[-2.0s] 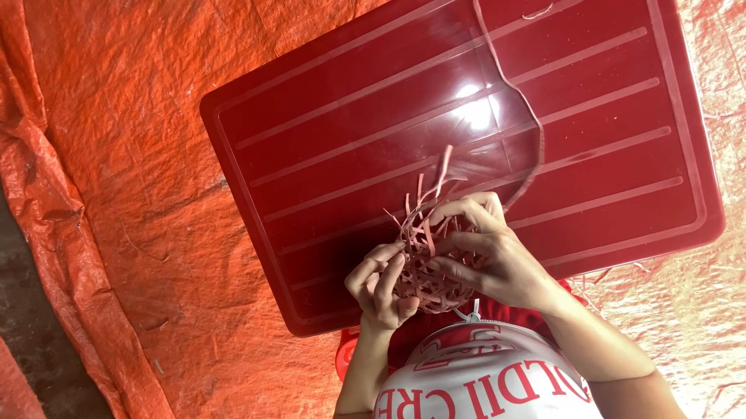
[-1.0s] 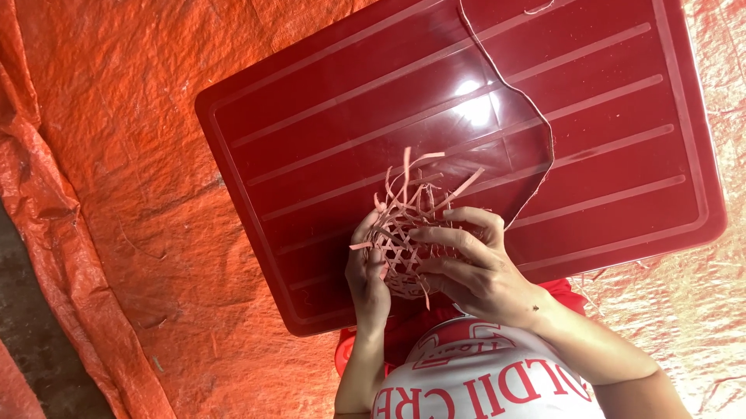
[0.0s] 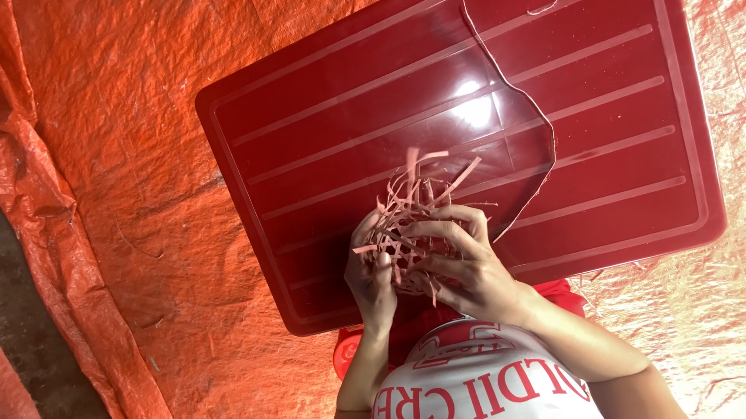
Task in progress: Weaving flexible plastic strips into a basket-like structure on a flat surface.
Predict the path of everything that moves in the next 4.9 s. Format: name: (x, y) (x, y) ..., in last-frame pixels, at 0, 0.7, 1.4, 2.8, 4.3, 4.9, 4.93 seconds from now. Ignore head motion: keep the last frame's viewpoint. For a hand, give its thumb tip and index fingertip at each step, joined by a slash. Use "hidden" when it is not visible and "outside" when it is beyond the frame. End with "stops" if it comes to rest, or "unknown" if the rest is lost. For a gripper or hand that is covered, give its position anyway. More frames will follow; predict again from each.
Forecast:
pink woven strip basket: (413, 242) (411, 238) (406, 235) (391, 219) (407, 226) stops
left hand: (386, 254)/(376, 215) (386, 253)/(374, 213) (375, 239)/(374, 212) (432, 255)/(408, 210) (451, 269)/(407, 246) (448, 256)/(425, 218) (446, 254)/(424, 218)
right hand: (409, 276)/(412, 271) (405, 271)/(403, 267) (417, 290)/(431, 243) (438, 236)/(436, 236) (446, 256)/(442, 250) (432, 281)/(433, 266) (433, 281)/(431, 266)

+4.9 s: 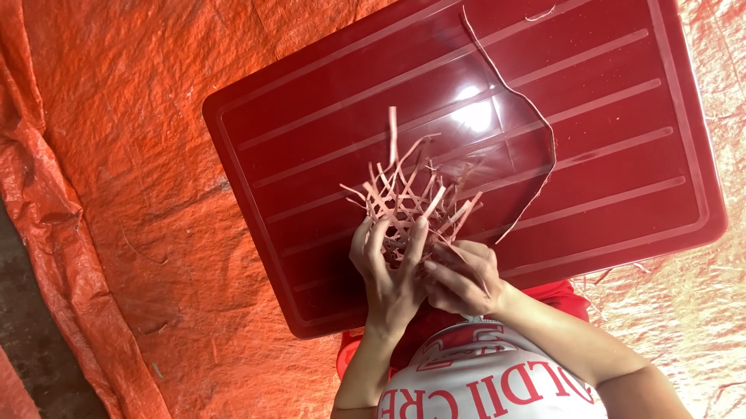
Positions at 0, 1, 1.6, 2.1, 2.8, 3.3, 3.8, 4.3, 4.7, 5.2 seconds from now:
pink woven strip basket: (409, 229) (405, 229) (409, 229) (409, 239) (410, 242) (407, 248) (408, 251) (401, 251) (391, 250) (389, 247)
left hand: (446, 257)/(422, 222) (459, 265)/(420, 226) (459, 268)/(420, 234) (392, 240)/(392, 219) (403, 247)/(417, 240) (414, 246)/(411, 209) (410, 244)/(416, 236) (404, 254)/(427, 252) (411, 248)/(408, 238) (402, 262)/(406, 255)
right hand: (432, 284)/(430, 269) (454, 225)/(456, 216) (433, 244)/(427, 234) (431, 247)/(430, 238) (425, 249)/(427, 239) (425, 258)/(431, 247) (424, 258)/(427, 247) (419, 260)/(423, 250) (418, 262)/(414, 243) (411, 265)/(413, 256)

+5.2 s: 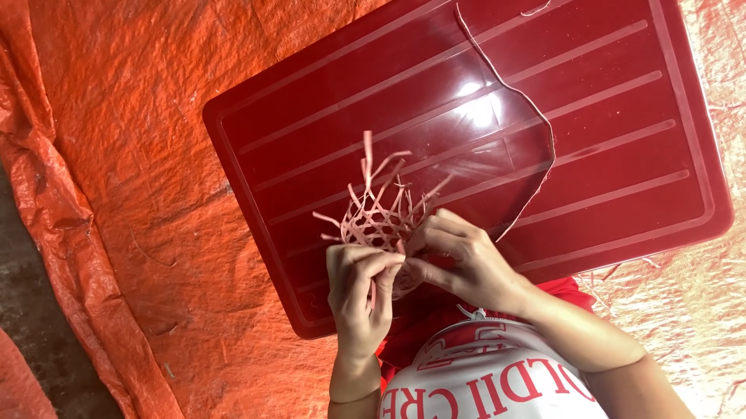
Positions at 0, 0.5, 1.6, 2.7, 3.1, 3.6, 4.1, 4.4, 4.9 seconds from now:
pink woven strip basket: (384, 248) (394, 247) (403, 240) (410, 235) (424, 241) (429, 230) (424, 235) (426, 237) (442, 229)
left hand: (396, 263)/(400, 256) (399, 259)/(408, 251) (421, 250)/(411, 238) (416, 242)/(386, 199) (401, 246)/(391, 234) (366, 275)/(307, 269) (456, 285)/(395, 236) (456, 283)/(398, 241) (464, 266)/(448, 267)
right hand: (406, 265)/(408, 256) (415, 260)/(415, 247) (435, 249)/(415, 258) (461, 236)/(464, 224) (462, 234)/(460, 219) (463, 215)/(468, 218) (464, 215)/(467, 218) (464, 217)/(466, 221) (492, 263)/(495, 255)

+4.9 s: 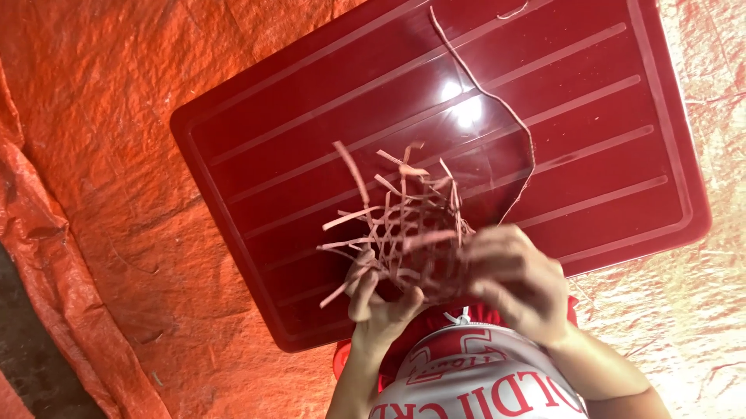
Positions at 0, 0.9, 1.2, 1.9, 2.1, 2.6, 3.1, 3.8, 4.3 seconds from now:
pink woven strip basket: (418, 247) (435, 245) (437, 247) (428, 251) (425, 255) (428, 260) (429, 260) (422, 264) (409, 268)
left hand: (444, 280)/(425, 287) (426, 277)/(419, 292) (453, 297)/(410, 261) (433, 281)/(426, 256) (430, 274)/(429, 254) (422, 270)/(424, 255) (414, 272)/(418, 266) (407, 278)/(416, 261) (395, 279)/(404, 263)
right hand: (469, 285)/(472, 276) (490, 299)/(489, 286) (482, 272)/(484, 263) (446, 258)/(450, 252) (443, 267)/(446, 260) (445, 271)/(439, 261) (449, 280)/(442, 276) (446, 276)/(450, 255) (427, 284)/(419, 269)

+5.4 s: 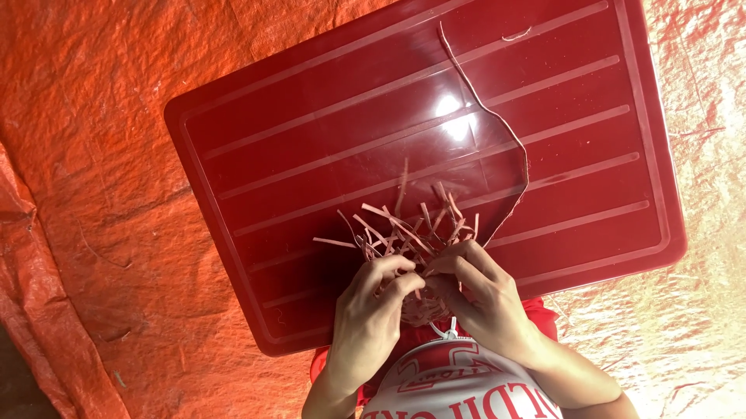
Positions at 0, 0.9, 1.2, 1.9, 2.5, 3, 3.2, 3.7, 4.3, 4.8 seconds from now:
pink woven strip basket: (416, 276) (417, 283) (420, 287) (423, 291) (420, 291) (421, 277) (424, 275) (422, 268) (429, 260) (423, 263)
left hand: (402, 282)/(417, 280) (411, 296)/(414, 283) (409, 287)/(418, 283) (411, 307)/(404, 284) (418, 320)/(403, 283) (434, 335)/(393, 281) (438, 332)/(409, 290) (441, 322)/(417, 277) (432, 319)/(402, 267) (425, 306)/(411, 260)
right hand: (433, 276)/(427, 273) (425, 287)/(423, 283) (429, 289)/(423, 284) (430, 293)/(425, 282) (428, 297)/(427, 288) (439, 292)/(432, 280) (439, 292)/(435, 281) (435, 287)/(428, 275) (460, 267)/(456, 256) (451, 267)/(441, 255)

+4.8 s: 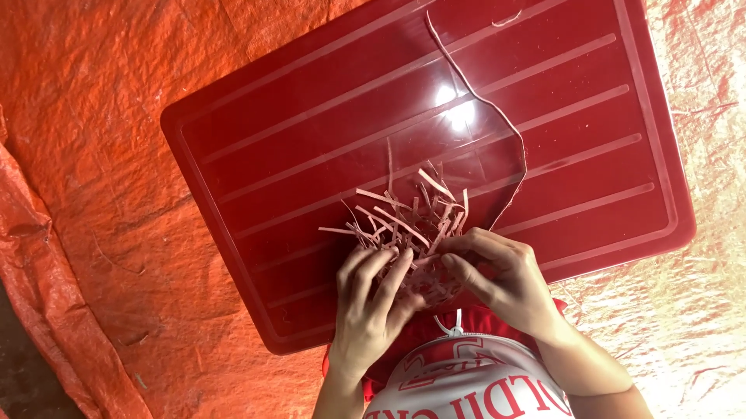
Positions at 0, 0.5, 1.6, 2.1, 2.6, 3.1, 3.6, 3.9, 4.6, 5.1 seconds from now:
pink woven strip basket: (417, 258) (414, 262) (412, 266) (414, 263) (416, 272) (415, 267) (407, 264) (403, 249) (399, 278) (401, 280)
left hand: (422, 302)/(405, 256) (403, 270)/(400, 256) (406, 274)/(406, 276) (406, 270)/(409, 266) (411, 279)/(412, 269) (410, 272)/(403, 245) (414, 276)/(405, 263) (352, 300)/(291, 272) (339, 279)/(368, 252) (351, 292)/(356, 241)
right hand: (445, 261)/(435, 250) (430, 268)/(418, 255) (427, 261)/(429, 219) (439, 275)/(430, 258) (425, 271)/(422, 265) (434, 266)/(428, 266) (426, 270)/(426, 265) (438, 281)/(441, 278) (466, 312)/(465, 307) (450, 298)/(453, 224)

